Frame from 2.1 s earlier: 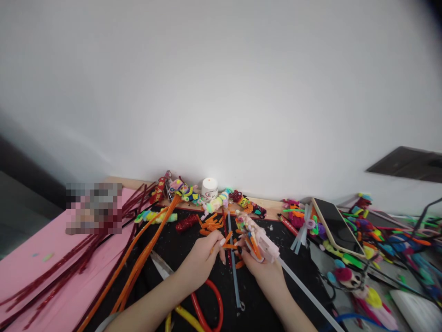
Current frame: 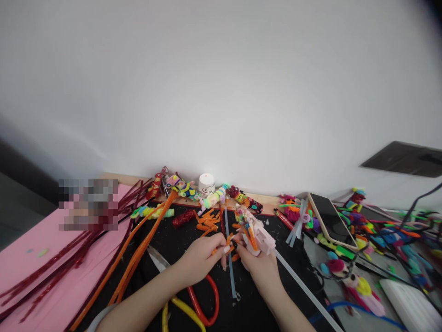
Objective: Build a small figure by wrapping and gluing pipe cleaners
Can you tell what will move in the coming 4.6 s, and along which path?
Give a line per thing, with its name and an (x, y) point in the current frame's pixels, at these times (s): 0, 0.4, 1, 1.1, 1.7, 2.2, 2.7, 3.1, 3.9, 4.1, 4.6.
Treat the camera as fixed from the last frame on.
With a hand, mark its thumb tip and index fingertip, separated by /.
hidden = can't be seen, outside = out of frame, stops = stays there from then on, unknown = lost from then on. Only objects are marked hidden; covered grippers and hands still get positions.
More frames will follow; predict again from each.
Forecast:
pink hot glue gun: (257, 231) (256, 231) (262, 228) (261, 229) (252, 233) (246, 237) (245, 237) (246, 236) (248, 235) stops
small orange pipe cleaner figure: (229, 243) (226, 241) (229, 243) (229, 243) (209, 222) stops
left hand: (227, 246)/(224, 258) (224, 238)/(220, 250) (227, 244)/(228, 253) (227, 244)/(227, 253) (209, 223)/(211, 232) (210, 225)/(212, 234) stops
right hand: (239, 243)/(235, 237) (239, 243)/(237, 237) (244, 237)/(243, 233) (244, 238)/(242, 233) (240, 241)/(236, 240) (234, 248)/(235, 254) (234, 246)/(232, 251) (234, 246)/(235, 254) (237, 242)/(234, 248) stops

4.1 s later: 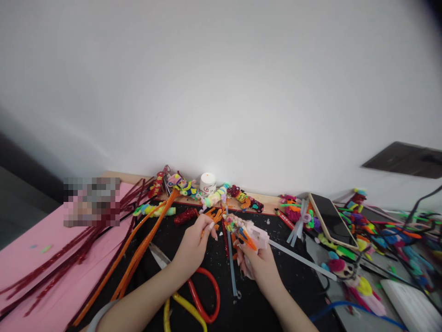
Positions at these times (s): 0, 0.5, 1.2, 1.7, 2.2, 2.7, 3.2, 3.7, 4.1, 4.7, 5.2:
pink hot glue gun: (250, 232) (251, 232) (251, 231) (250, 233) (247, 235) (248, 235) (250, 233) (255, 230) (261, 222) (268, 221) (273, 226)
small orange pipe cleaner figure: (213, 220) (214, 220) (214, 220) (214, 220) (214, 220) (214, 221) (214, 220) (215, 221) (215, 222) (215, 223) (221, 229)
left hand: (212, 224)/(214, 233) (213, 224)/(214, 234) (213, 224)/(214, 234) (213, 224)/(214, 233) (212, 223)/(214, 233) (212, 224)/(214, 234) (212, 225)/(214, 234) (214, 225)/(215, 235) (214, 225)/(216, 235) (214, 226)/(216, 236) (218, 231)/(219, 240)
right hand: (239, 240)/(236, 247) (240, 239)/(238, 249) (240, 238)/(239, 246) (239, 240)/(238, 249) (236, 245)/(238, 256) (235, 245)/(238, 258) (239, 240)/(238, 251) (243, 238)/(243, 247) (257, 234)/(259, 219) (280, 236)/(279, 224) (258, 232)/(260, 216)

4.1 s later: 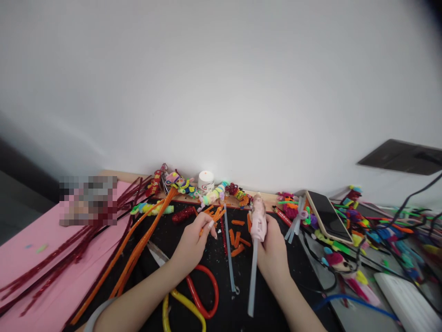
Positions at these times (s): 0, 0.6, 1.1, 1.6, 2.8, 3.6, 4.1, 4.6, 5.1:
pink hot glue gun: (258, 219) (266, 218) (271, 224) stops
small orange pipe cleaner figure: (213, 219) (213, 220) (219, 226) (227, 236) (229, 237) stops
left hand: (212, 222)/(214, 233) (212, 223)/(214, 234) (216, 228)/(218, 237) (223, 237)/(222, 245) (226, 241)/(225, 247) (226, 241)/(225, 251) (228, 243)/(226, 251) (226, 238)/(223, 249) (226, 240)/(222, 250)
right hand: (255, 231)/(257, 216) (277, 233)/(277, 221) (256, 229)/(257, 213) (234, 240)/(235, 222) (239, 237)/(233, 240) (236, 237)/(232, 242) (236, 239)/(233, 243) (235, 241)/(232, 247) (233, 243)/(230, 249)

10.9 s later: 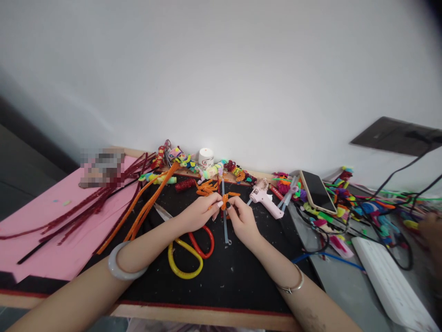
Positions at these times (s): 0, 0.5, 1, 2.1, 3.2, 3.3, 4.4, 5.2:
small orange pipe cleaner figure: (224, 202) (224, 203) (225, 203) (224, 206) (223, 214) (223, 215) (224, 201) (222, 205)
left hand: (223, 202)/(220, 211) (223, 204)/(218, 213) (222, 205)/(219, 214) (222, 207)/(217, 217) (222, 213)/(217, 221) (222, 213)/(216, 221) (223, 203)/(217, 211) (222, 211)/(214, 218)
right hand: (228, 206)/(226, 210) (228, 207)/(226, 212) (228, 208)/(227, 214) (227, 209)/(227, 215) (227, 215)/(228, 221) (227, 216)/(228, 222) (229, 206)/(227, 214) (227, 209)/(225, 217)

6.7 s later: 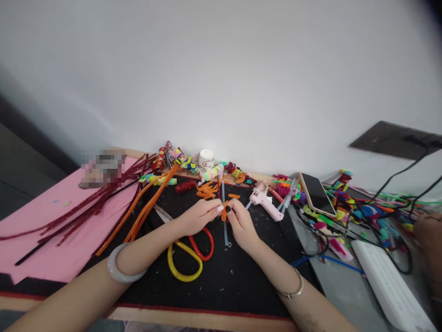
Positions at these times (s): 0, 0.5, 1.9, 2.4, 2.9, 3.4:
left hand: (222, 207)/(216, 219) (223, 209)/(216, 220) (221, 214)/(230, 199) (225, 221)/(232, 200) (221, 202)/(224, 207) (217, 195)/(216, 203)
right hand: (228, 209)/(226, 216) (227, 211)/(226, 219) (225, 211)/(222, 212) (228, 210)/(225, 212) (232, 206)/(229, 208) (234, 205)/(230, 208)

